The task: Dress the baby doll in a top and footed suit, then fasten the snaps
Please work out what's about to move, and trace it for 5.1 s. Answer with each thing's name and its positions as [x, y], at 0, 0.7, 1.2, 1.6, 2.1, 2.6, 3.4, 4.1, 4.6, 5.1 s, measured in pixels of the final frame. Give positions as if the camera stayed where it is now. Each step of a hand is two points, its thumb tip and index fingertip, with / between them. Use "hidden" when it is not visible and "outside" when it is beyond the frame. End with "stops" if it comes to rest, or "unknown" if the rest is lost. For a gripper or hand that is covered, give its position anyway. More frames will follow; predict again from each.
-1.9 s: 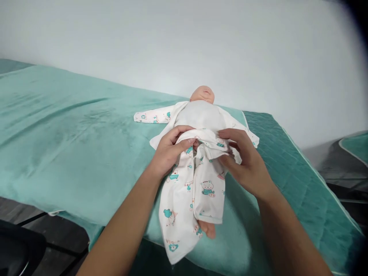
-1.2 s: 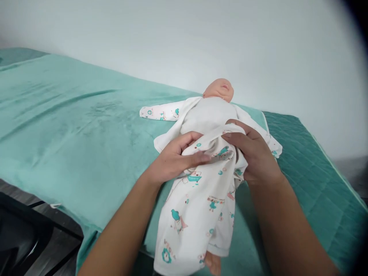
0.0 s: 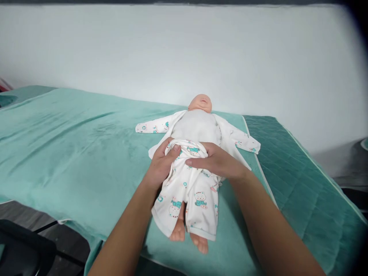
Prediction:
white printed baby pants: [189, 184] [191, 208] [195, 224] [190, 222] [188, 217] [180, 206] [185, 188] [190, 189] [188, 194] [191, 184]
left hand: [181, 144]/[179, 149] [178, 198]/[183, 198] [178, 243]/[175, 233] [163, 238]/[163, 236] [173, 254]/[170, 234] [153, 175]/[154, 169] [161, 164]/[159, 163] [170, 147]/[171, 146] [176, 168]/[172, 166] [176, 134]/[172, 141]
right hand: [185, 163]/[182, 158] [187, 182]/[189, 174] [197, 204]/[193, 192] [188, 204]/[192, 191] [186, 198]/[193, 190] [192, 203]/[182, 188] [188, 168]/[186, 166] [200, 155]/[199, 159] [191, 170]/[191, 162] [212, 146]/[211, 152]

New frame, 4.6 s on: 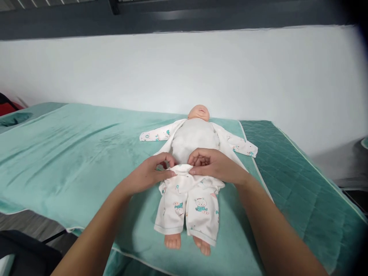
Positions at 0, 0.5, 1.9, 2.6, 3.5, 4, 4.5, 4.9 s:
white printed baby pants: [189, 197] [191, 187] [188, 179] [189, 180] [189, 180] [189, 179] [188, 178] [188, 176]
white printed long-sleeved baby top: [171, 133] [171, 133] [171, 133] [164, 137] [164, 136] [167, 127] stops
left hand: [177, 173]/[173, 171] [175, 142]/[173, 148] [164, 138]/[164, 138] [167, 133]/[164, 139] [153, 138]/[152, 134] [178, 136]/[180, 135] [192, 131]/[187, 131] [180, 126]/[176, 129]
right hand: [190, 174]/[190, 167] [208, 151]/[208, 157] [214, 137]/[215, 136] [222, 135]/[228, 141] [237, 141]/[236, 135] [212, 138]/[214, 143] [214, 135]/[213, 141] [211, 139]/[213, 144]

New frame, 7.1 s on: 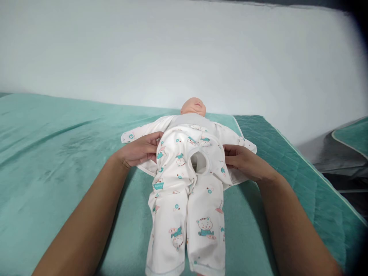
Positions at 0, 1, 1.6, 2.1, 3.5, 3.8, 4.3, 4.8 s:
left hand: [167, 152]/[169, 143] [166, 142]/[164, 142] [168, 142]/[166, 142] [168, 143]/[165, 140] [174, 148]/[177, 138] [173, 143]/[176, 135] [174, 149]/[176, 142] [176, 152]/[179, 144]
right hand: [218, 160]/[216, 158] [214, 155]/[214, 153] [215, 157]/[216, 151] [217, 157]/[220, 152] [211, 152]/[211, 144] [214, 150]/[213, 143] [211, 150]/[211, 145] [211, 152]/[211, 146]

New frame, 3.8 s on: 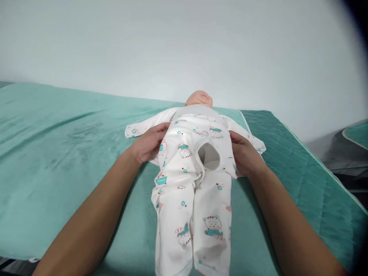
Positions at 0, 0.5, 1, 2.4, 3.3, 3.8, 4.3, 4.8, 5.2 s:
left hand: [176, 135]/[179, 127] [177, 142]/[179, 135] [179, 145]/[182, 137] [181, 144]/[184, 135] [178, 138]/[183, 129] [179, 135]/[182, 127] [183, 136]/[184, 128] [176, 132]/[177, 126] [175, 130]/[174, 125]
right hand: [219, 144]/[218, 137] [215, 144]/[216, 140] [215, 146]/[215, 140] [217, 141]/[215, 136] [213, 138]/[211, 138] [215, 133]/[214, 138] [219, 134]/[218, 141] [221, 138]/[214, 138] [218, 136]/[215, 134]

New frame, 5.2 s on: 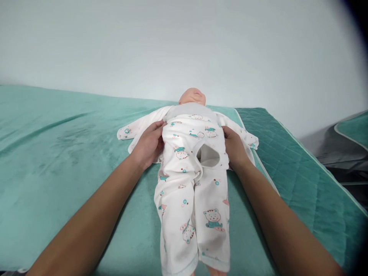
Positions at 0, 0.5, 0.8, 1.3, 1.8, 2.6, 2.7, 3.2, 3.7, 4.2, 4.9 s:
white printed baby pants: [194, 180] [195, 181] [195, 182] [193, 182] [190, 179] [190, 165] [190, 165] [191, 166] [190, 173] [192, 185] [193, 213]
left hand: [171, 129]/[169, 124] [171, 128]/[169, 124] [170, 126]/[169, 124] [169, 122]/[172, 120] [184, 126]/[179, 124] [179, 110]/[177, 112] [177, 110]/[176, 113] [174, 105]/[173, 107] [169, 117]/[176, 114] [155, 216]/[157, 208] outside
right hand: [214, 134]/[212, 132] [216, 133]/[212, 130] [217, 133]/[212, 131] [219, 129]/[217, 128] [200, 126]/[206, 124] [203, 111]/[205, 114] [204, 112]/[206, 117] [202, 106]/[207, 114] [218, 117]/[211, 113] [232, 226]/[229, 209] [211, 273]/outside

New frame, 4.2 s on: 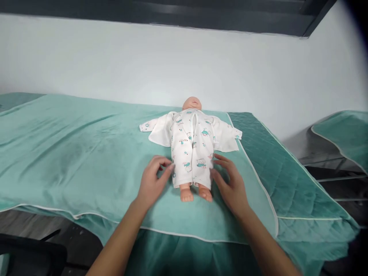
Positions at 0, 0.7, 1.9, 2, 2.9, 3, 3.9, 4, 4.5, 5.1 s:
white printed baby pants: [193, 150] [192, 149] [192, 150] [197, 151] [193, 158] [193, 158] [193, 172] stops
white printed long-sleeved baby top: [165, 129] [165, 129] [165, 129] [165, 129] [165, 129] [165, 129] [177, 121] [196, 120] [195, 127] [192, 134]
left hand: [171, 165]/[172, 163] [175, 195]/[178, 196] [177, 144]/[181, 144] [178, 147]/[182, 144] [165, 157]/[173, 161] [166, 158]/[173, 162] [176, 120]/[175, 121] [198, 140]/[199, 141] [188, 146]/[190, 148] [189, 106]/[193, 105]
right hand: [215, 171]/[214, 162] [202, 188]/[203, 191] [204, 156]/[199, 153] [206, 156]/[202, 154] [219, 161]/[211, 165] [219, 162]/[211, 166] [227, 128]/[229, 128] [205, 142]/[202, 141] [209, 151]/[206, 151] [192, 109]/[197, 113]

